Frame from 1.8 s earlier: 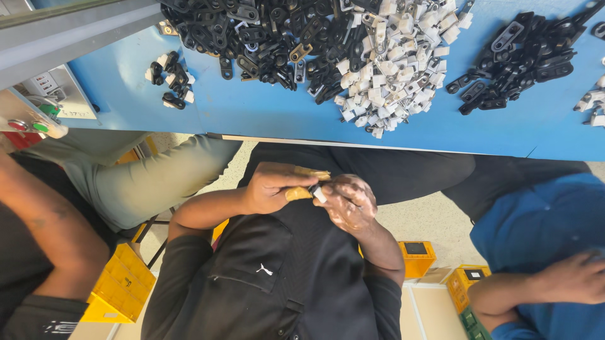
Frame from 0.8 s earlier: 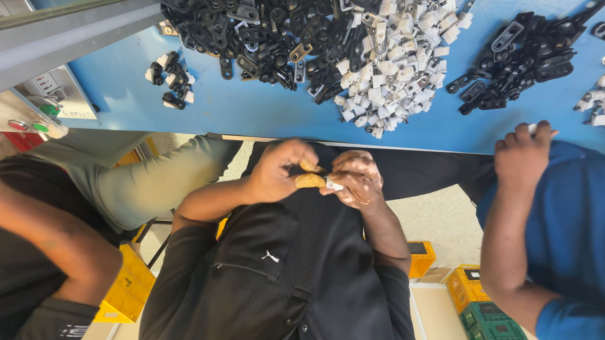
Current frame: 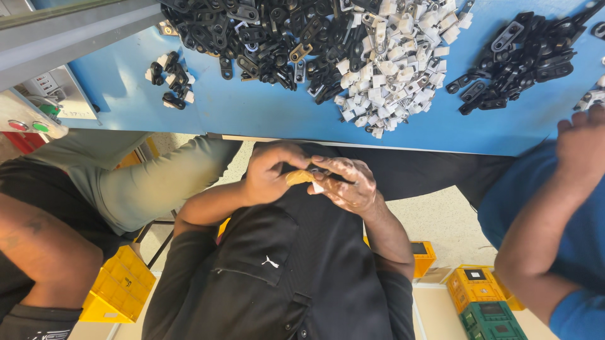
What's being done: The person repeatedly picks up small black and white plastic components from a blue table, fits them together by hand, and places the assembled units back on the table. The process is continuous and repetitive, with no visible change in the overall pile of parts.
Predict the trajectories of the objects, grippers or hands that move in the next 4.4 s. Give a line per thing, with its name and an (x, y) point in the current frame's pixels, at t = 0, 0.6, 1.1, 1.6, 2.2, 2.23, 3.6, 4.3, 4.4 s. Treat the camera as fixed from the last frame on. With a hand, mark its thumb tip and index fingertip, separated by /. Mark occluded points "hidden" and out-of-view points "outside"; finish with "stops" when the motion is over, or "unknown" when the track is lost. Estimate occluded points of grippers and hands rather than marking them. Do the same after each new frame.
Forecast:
first black plastic link: (314, 172) (311, 201) (223, 95) (198, 68) stops
first white-capped metal piece: (317, 187) (310, 214) (233, 102) (204, 73) stops
second black plastic link: hidden hidden hidden (268, 69) (343, 121) (343, 121) (344, 179) (306, 153) (308, 151)
second white-capped metal piece: hidden hidden hidden (335, 140) (333, 193) (340, 187) (350, 186) (316, 157) (318, 156)
left hand: (308, 180)/(305, 161) (295, 209)/(302, 185) (230, 106)/(217, 98) (266, 88)/(264, 77) (310, 134)/(316, 128) (310, 134)/(317, 127) (335, 178)/(348, 173) (308, 141)/(313, 144) (312, 139)/(317, 142)
right hand: (306, 184)/(319, 179) (299, 219)/(317, 209) (340, 141)/(346, 123) (347, 151)/(346, 146) (334, 194)/(331, 187) (342, 189)/(340, 183) (347, 183)/(356, 182) (321, 155)/(321, 152) (323, 155)/(325, 151)

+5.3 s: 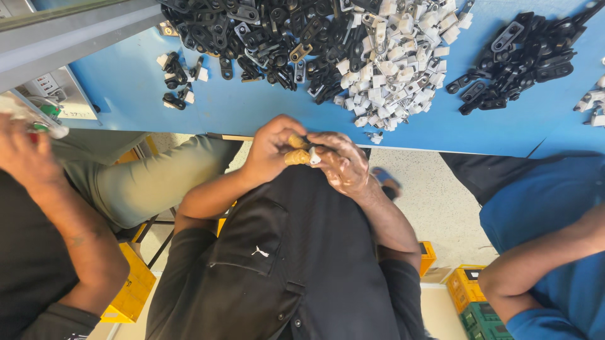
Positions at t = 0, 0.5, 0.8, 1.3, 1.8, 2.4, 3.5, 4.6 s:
second black plastic link: (308, 146) (315, 159) (301, 170) (291, 164) (280, 187) (286, 193) hidden (175, 79)
second white-capped metal piece: (314, 158) (329, 172) (305, 184) (309, 174) (286, 197) (294, 204) hidden (184, 76)
third black plastic link: (226, 68) (226, 68) (226, 68) (226, 68) (226, 68) (226, 68) (218, 68) (288, 187)
third white-capped metal piece: (375, 138) (375, 138) (375, 138) (375, 138) (375, 138) (375, 138) hidden (303, 183)
left hand: (306, 163)/(303, 140) (286, 196)/(278, 174) (292, 182)/(288, 163) (280, 182)/(272, 170) (271, 191)/(266, 173) (285, 197)/(277, 187) (223, 74)/(209, 64) (294, 180)/(303, 176)
right hand: (312, 161)/(320, 157) (322, 164)/(322, 160) (297, 183)/(315, 180) (295, 171)/(300, 166) (281, 192)/(313, 194) (284, 204)/(308, 198) (346, 125)/(354, 124) (302, 191)/(307, 192)

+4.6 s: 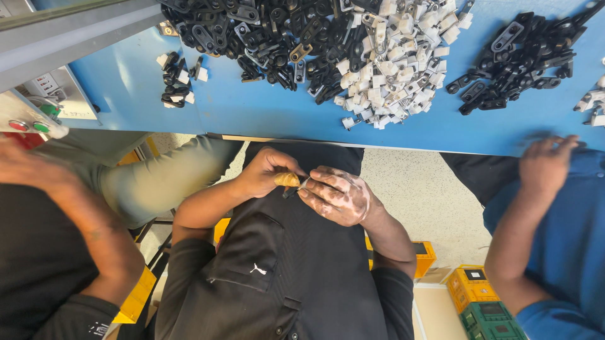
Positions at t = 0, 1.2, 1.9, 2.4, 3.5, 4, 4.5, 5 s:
third black plastic link: (289, 188) (315, 206) (321, 206) (310, 198) (302, 183) (223, 125) (155, 74) (155, 74)
third white-capped metal piece: (304, 184) (320, 218) (321, 215) (313, 208) (306, 195) (228, 134) (146, 70) (146, 70)
fourth black plastic link: (250, 72) (250, 72) (250, 72) (250, 72) (250, 72) (250, 72) (269, 119) (298, 181)
fourth white-capped metal piece: (348, 123) (348, 123) (348, 123) (348, 123) (348, 123) (348, 120) (327, 174) (307, 179)
left hand: (295, 181)/(304, 176) (308, 221)/(295, 203) (305, 216)/(288, 208) (302, 204)/(296, 196) (297, 187)/(299, 171) (224, 91)/(216, 83) (268, 129)/(261, 116) (287, 179)/(299, 167)
right hand: (303, 192)/(308, 193) (317, 221)/(326, 218) (315, 209)/(328, 214) (310, 202)/(322, 207) (294, 192)/(315, 188) (355, 138)/(346, 120) (333, 195)/(337, 177) (312, 183)/(316, 177)

